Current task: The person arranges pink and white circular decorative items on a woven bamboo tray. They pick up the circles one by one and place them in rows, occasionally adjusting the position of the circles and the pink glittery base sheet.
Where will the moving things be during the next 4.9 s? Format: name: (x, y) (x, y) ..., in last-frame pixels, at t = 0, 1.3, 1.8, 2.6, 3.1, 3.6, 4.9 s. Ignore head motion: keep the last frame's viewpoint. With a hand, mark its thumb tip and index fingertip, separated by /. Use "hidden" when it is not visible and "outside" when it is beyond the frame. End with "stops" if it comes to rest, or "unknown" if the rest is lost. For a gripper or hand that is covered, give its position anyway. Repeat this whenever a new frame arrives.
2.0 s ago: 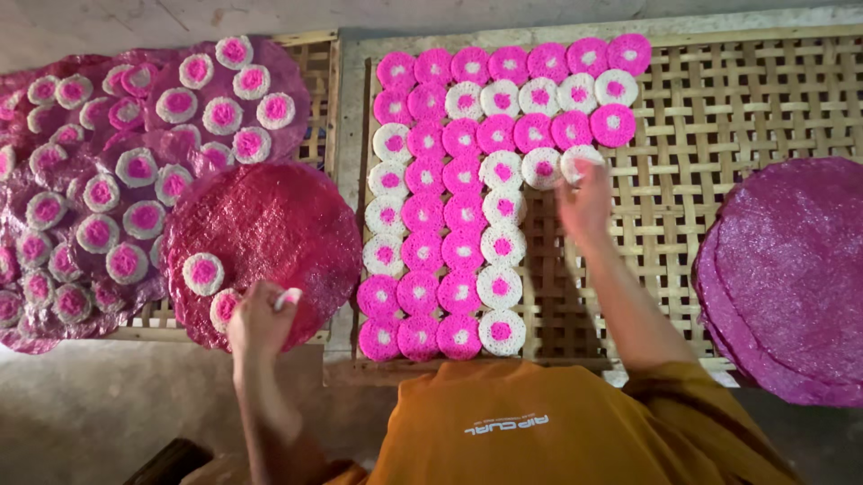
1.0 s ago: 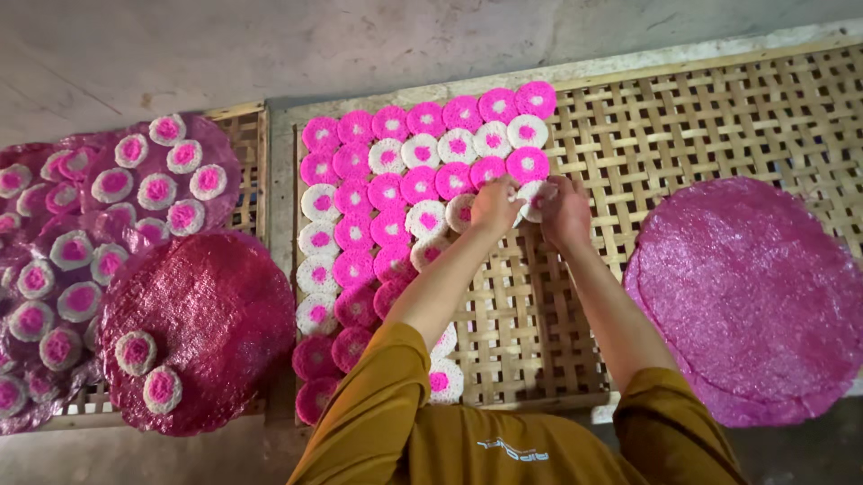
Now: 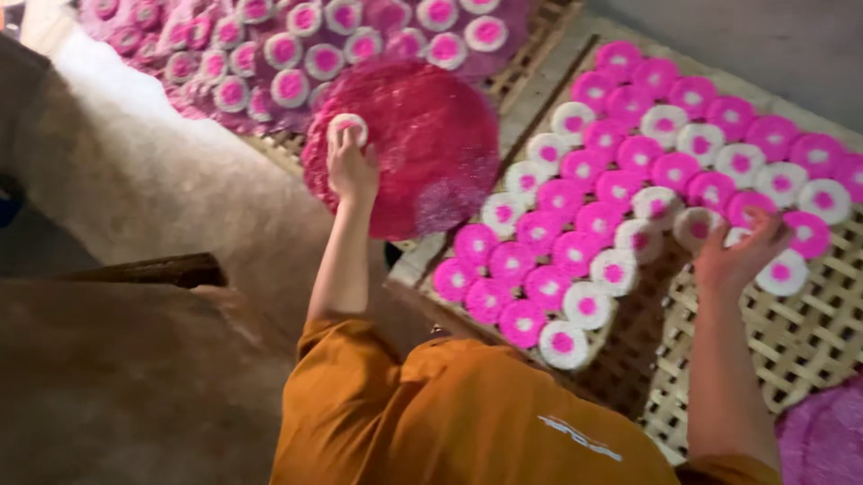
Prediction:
white disc with pink center: (348, 131) (682, 243) (687, 243) (698, 252) stops
white disc with pink center: hidden (355, 172) (356, 173) (667, 290) (674, 271) hidden (674, 285)
dark pink glittery round sheet: (402, 148) (402, 148) (402, 148) (402, 148) (413, 142) (582, 206) outside
pink disc with white center: hidden hidden hidden hidden hidden (464, 179) (647, 324)
left hand: (373, 145)/(356, 126) (358, 184)/(349, 150) (370, 177)/(349, 157) (617, 282)/(631, 248) (454, 197)/(441, 152) (582, 285)/(617, 260) (637, 316)/(646, 299)
right hand: (731, 223)/(751, 213) (692, 243)/(706, 235) (697, 242)/(712, 233) (678, 289)/(692, 273) (679, 271)/(713, 249) (655, 276)/(664, 248) (653, 332)/(663, 317)

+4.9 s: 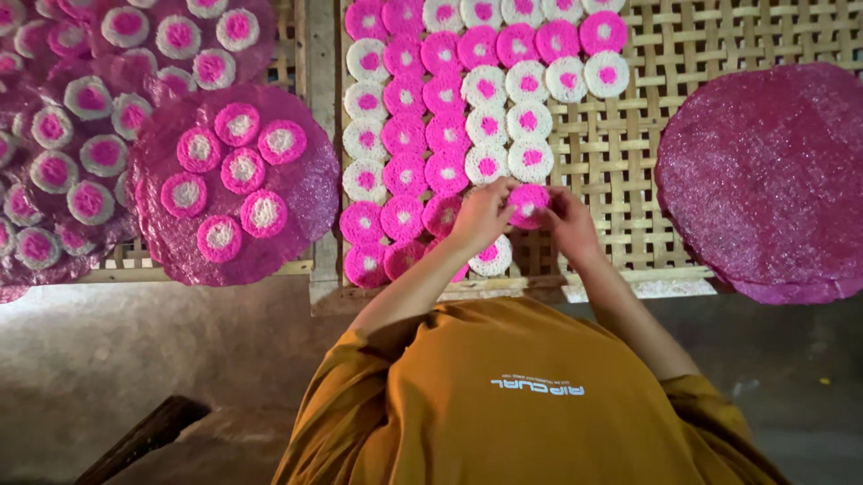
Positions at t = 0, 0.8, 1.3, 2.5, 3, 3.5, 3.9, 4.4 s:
pink disc with white center: (264, 213) (262, 214) (413, 238) (529, 250) stops
pink disc with white center: (282, 141) (282, 141) (282, 141) (282, 141) (282, 141) (288, 138) (531, 144) (551, 124)
left hand: (517, 205)/(516, 186) (256, 212)/(231, 205) (421, 244)/(423, 229) (420, 226)/(415, 208) (245, 186)/(223, 171) (293, 138)/(278, 137) (519, 160)/(507, 137) (373, 153)/(366, 139)
right hand: (540, 207)/(540, 189) (524, 216)/(530, 192) (498, 235)/(480, 236) (539, 204)/(549, 190) (527, 200)/(535, 178) (476, 203)/(475, 183) (540, 150)/(541, 137) (552, 127)/(570, 98)

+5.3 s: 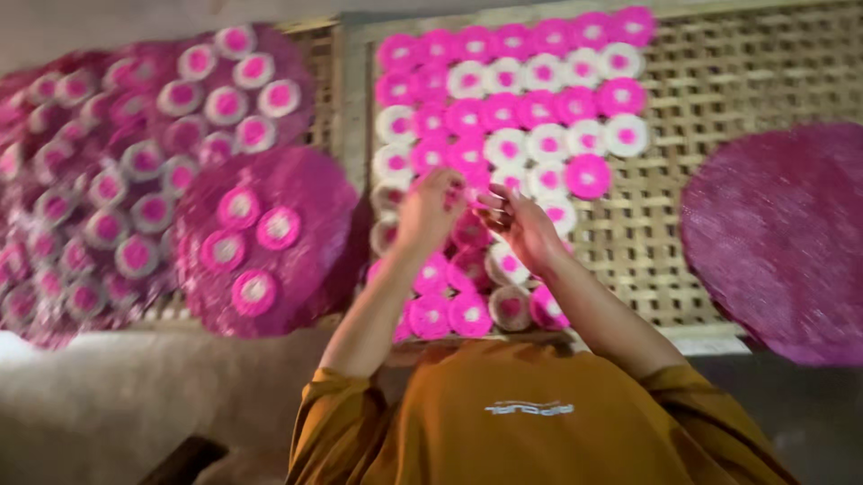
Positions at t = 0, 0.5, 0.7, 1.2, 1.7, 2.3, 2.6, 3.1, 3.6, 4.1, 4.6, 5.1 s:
pink glittery round sheet: (267, 240) (267, 240) (267, 240) (267, 240) (267, 240) (287, 215) (360, 188) (447, 228) (446, 219) stops
pink disc with white center: (475, 198) (609, 179) (612, 176) (621, 176) (639, 154) stops
pink disc with white center: (278, 226) (278, 226) (278, 226) (278, 226) (349, 199) (627, 221) (584, 195) (591, 193) stops
pink disc with white center: (239, 207) (239, 207) (239, 207) (239, 207) (239, 207) (239, 207) (239, 207) (402, 191) (511, 213) (588, 236) (582, 237) (589, 231)
pink disc with white center: (222, 251) (222, 251) (222, 251) (222, 251) (222, 251) (222, 251) (222, 251) (222, 251) (222, 251) (222, 251) (222, 251) (377, 230)
left hand: (460, 196)/(453, 182) (594, 172)/(592, 160) (600, 167)/(597, 153) (335, 188)/(319, 174) (361, 206)/(350, 201) (333, 240)/(327, 222) (361, 230)/(378, 217) (406, 208)/(388, 193) (496, 230)/(489, 218) (569, 228)/(571, 219) (417, 231)/(409, 218) (372, 230)/(357, 218)
right hand: (512, 200)/(501, 196) (612, 184)/(616, 172) (615, 180)/(627, 167) (616, 191)/(628, 171) (486, 233)/(477, 221) (634, 224)/(641, 209) (585, 196)/(596, 180) (597, 222)/(602, 204) (536, 225)/(520, 217) (595, 240)/(603, 221) (588, 238)/(599, 216) (583, 238)/(590, 222)

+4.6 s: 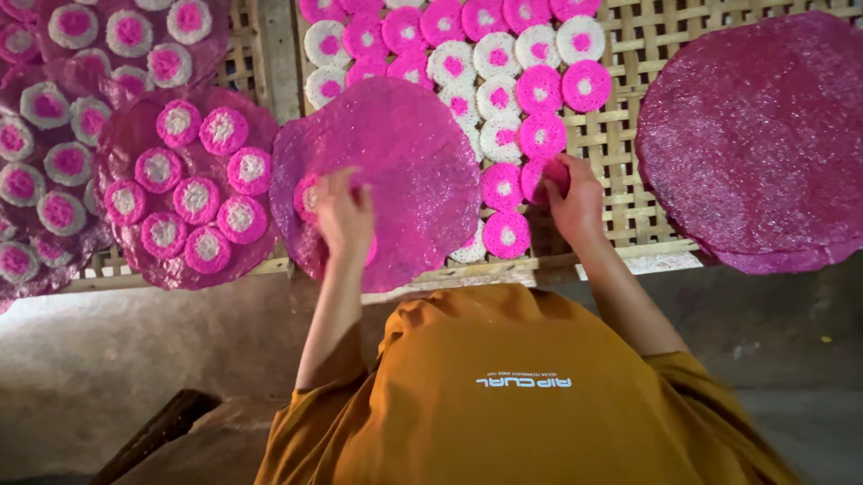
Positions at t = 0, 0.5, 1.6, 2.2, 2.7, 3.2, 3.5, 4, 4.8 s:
pink glittery round sheet: (376, 182) (376, 182) (376, 182) (376, 182) (376, 182) (400, 176) (456, 172) (695, 155) (745, 123)
pink disc with white center: (311, 198) (323, 190) (561, 204) (550, 212) stops
pink disc with white center: (361, 239) (361, 239) (361, 239) (385, 239) (591, 154) (597, 125) (585, 125) stops
pink glittery round sheet: (186, 189) (186, 189) (186, 189) (186, 189) (186, 189) (186, 189) (186, 189) (190, 196) (286, 169)
left hand: (365, 188)/(356, 174) (320, 190)/(303, 177) (511, 188)/(515, 171) (375, 248)/(371, 239) (507, 229)/(498, 193) (462, 233)/(464, 192) (498, 255)/(505, 209) (281, 191)/(236, 164) (350, 169)/(350, 137)
right hand: (549, 181)/(560, 155) (542, 182)/(548, 165) (561, 206)/(575, 183) (593, 190)/(594, 175) (587, 155)/(591, 142) (595, 126)/(616, 98) (535, 171)/(534, 171) (734, 192)/(745, 187) (740, 177)/(775, 164)

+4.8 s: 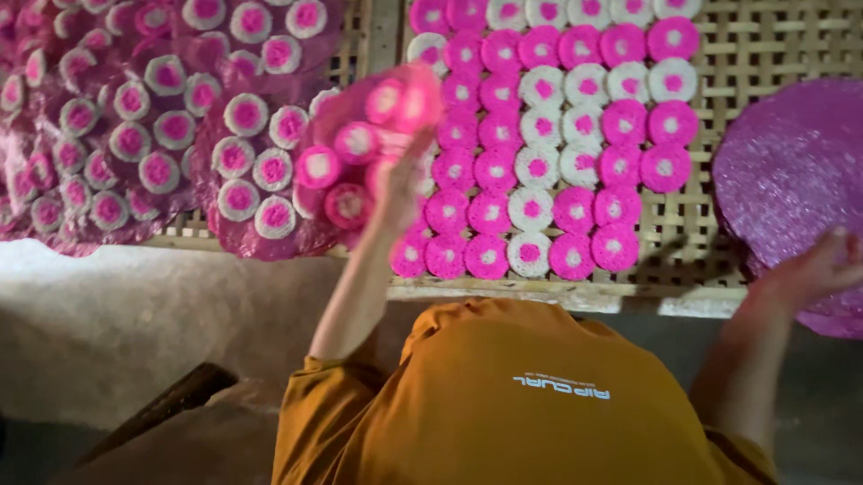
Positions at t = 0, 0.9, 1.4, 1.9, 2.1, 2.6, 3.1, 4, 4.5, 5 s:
pink glittery round sheet: (367, 151) (460, 163) stops
pink disc with white center: (421, 105) (555, 201) (615, 201) (620, 202) (626, 195) stops
pink disc with white center: (386, 100) (386, 100) (386, 100) (498, 137) (530, 153) (647, 232) (652, 233) (646, 236) (634, 240) (634, 240)
left hand: (421, 163)/(425, 135) (560, 230)/(549, 213) (606, 194)/(606, 181) (493, 131)/(488, 104) (526, 166)/(520, 166) (625, 227)/(626, 217) (592, 212)/(594, 201) (603, 266)/(608, 253) (583, 207)/(592, 197) (510, 198)/(516, 187)
right hand: (811, 238)/(852, 230) (588, 231)/(572, 227) (632, 205)/(651, 183) (654, 204)/(672, 183) (620, 217)/(615, 203) (647, 239)/(657, 224) (663, 229)/(666, 211) (658, 244)/(682, 225) (660, 191)/(676, 184) (653, 198)/(674, 191)

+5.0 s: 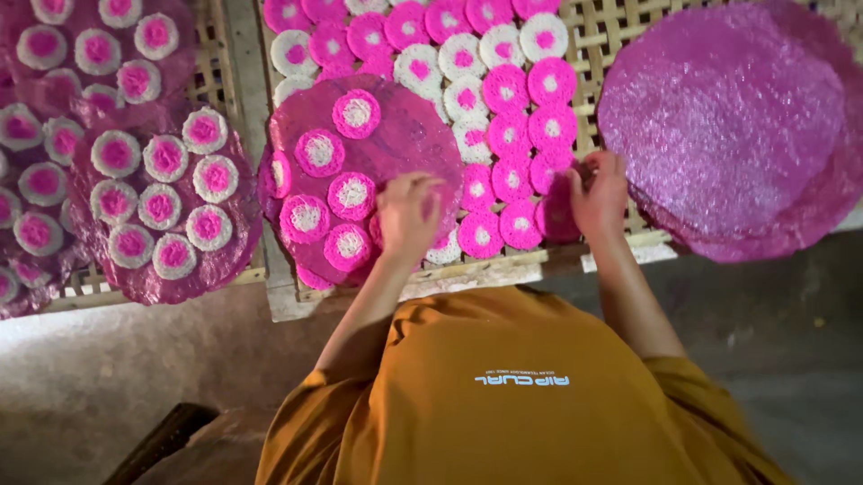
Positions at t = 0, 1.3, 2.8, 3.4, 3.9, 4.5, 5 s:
pink glittery round sheet: (361, 178) (330, 174) (441, 141) stops
pink disc with white center: (356, 113) (356, 113) outside outside stops
pink disc with white center: (305, 218) (305, 218) hidden outside outside outside outside
pink disc with white center: (279, 174) (279, 174) (279, 174) (279, 174) (306, 144) (338, 107) outside
left hand: (434, 197)/(438, 184) (277, 212)/(272, 206) outside outside (385, 49)/(377, 35) (349, 92)/(312, 71) outside
right hand: (570, 170)/(587, 160) (405, 120)/(404, 109) outside outside outside (432, 73)/(425, 59) outside

